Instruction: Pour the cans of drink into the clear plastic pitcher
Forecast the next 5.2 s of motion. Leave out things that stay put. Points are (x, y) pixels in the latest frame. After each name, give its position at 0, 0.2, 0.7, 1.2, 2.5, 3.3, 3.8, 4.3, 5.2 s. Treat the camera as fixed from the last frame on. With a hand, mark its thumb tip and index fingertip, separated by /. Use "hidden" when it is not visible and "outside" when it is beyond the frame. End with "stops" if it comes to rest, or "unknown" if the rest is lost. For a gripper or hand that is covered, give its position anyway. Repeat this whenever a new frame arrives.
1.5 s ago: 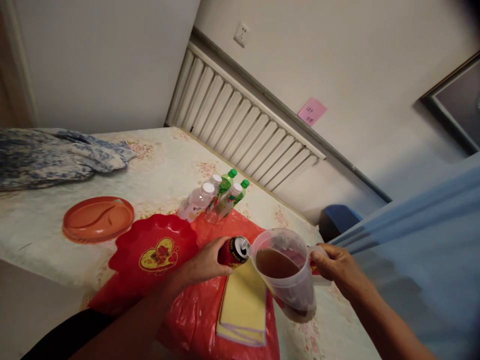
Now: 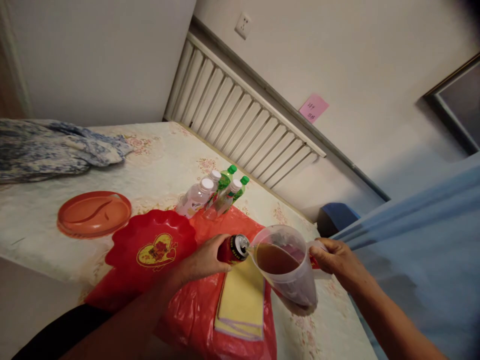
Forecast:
clear plastic pitcher: (286, 269) (286, 269) (287, 269) (287, 269) (287, 269) (286, 270) (285, 271) (280, 273) (266, 225)
red drink can: (233, 249) (233, 249) (233, 249) (233, 249) (234, 251) (234, 252) (234, 253) (234, 253) (242, 274)
left hand: (230, 266)/(236, 239) (230, 266)/(236, 239) (229, 267)/(235, 239) (229, 267)/(235, 240) (230, 268)/(236, 241) (230, 269)/(237, 242) (230, 269)/(237, 243) (229, 269)/(236, 242) (232, 301)/(246, 263)
right hand: (307, 246)/(318, 261) (307, 246)/(318, 261) (309, 247)/(319, 262) (308, 248)/(317, 261) (305, 249)/(318, 264) (305, 251)/(317, 264) (304, 252)/(315, 265) (304, 256)/(313, 269) (293, 222)/(297, 235)

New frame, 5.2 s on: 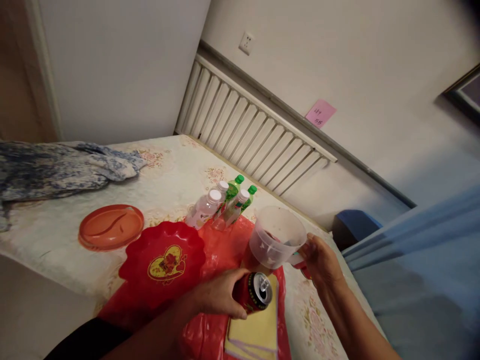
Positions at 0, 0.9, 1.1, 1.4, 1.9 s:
clear plastic pitcher: (276, 238) (250, 234) stops
red drink can: (253, 291) (256, 297) (256, 294) (260, 293) (272, 302)
left hand: (243, 321)/(257, 279) (245, 328)/(259, 288) (247, 323)/(260, 284) (250, 318)/(264, 284) (267, 328)/(275, 285)
right hand: (306, 235)/(311, 249) (282, 237)/(276, 240) (288, 269)/(287, 261) (261, 321)/(266, 283) (268, 319)/(273, 290)

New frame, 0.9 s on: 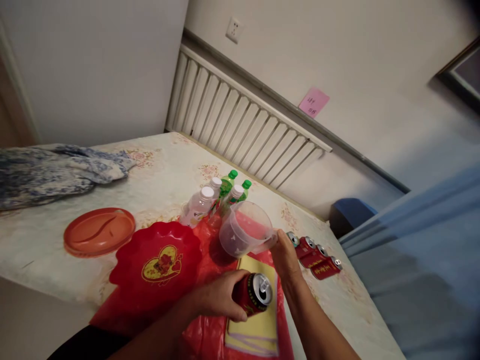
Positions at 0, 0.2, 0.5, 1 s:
red drink can: (253, 292) (253, 289) (257, 288) (270, 295)
left hand: (243, 323)/(256, 282) (245, 319)/(257, 278) (248, 313)/(261, 279) (266, 321)/(272, 278)
right hand: (278, 231)/(271, 234) (284, 263)/(283, 254) (259, 316)/(263, 277) (266, 313)/(271, 283)

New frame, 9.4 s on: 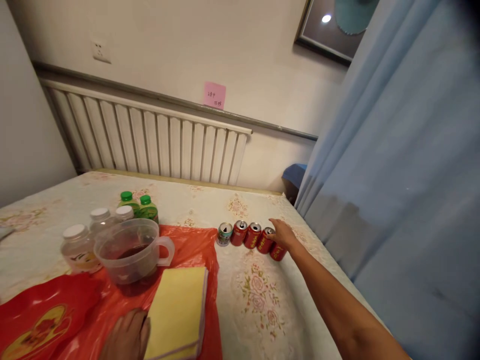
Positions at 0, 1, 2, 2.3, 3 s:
left hand: (150, 320)/(150, 319) (150, 320)/(149, 318) (151, 320)/(150, 319) (150, 320)/(149, 323) (140, 326)/(146, 330)
right hand: (268, 234)/(268, 221) (263, 231)/(263, 226) (277, 238)/(278, 233) (282, 244)/(283, 230) (259, 301)/(257, 298)

